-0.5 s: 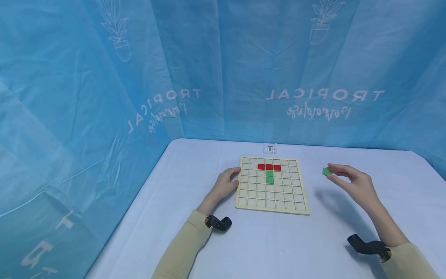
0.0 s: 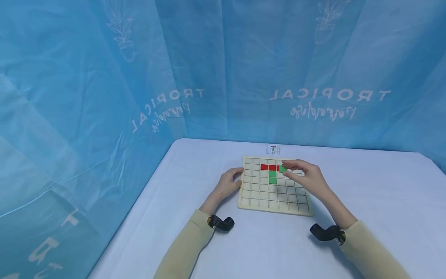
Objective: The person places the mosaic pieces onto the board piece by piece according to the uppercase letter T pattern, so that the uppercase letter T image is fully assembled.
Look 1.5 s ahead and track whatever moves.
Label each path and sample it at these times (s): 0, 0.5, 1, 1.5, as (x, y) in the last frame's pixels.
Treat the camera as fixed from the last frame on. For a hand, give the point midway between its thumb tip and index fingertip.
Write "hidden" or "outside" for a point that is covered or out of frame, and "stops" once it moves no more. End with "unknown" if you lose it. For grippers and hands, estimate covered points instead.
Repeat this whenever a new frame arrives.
green square mosaic tile: (282, 169) (275, 177) (273, 186) (272, 188)
right hand: (279, 167) (270, 176) (267, 185) (267, 186)

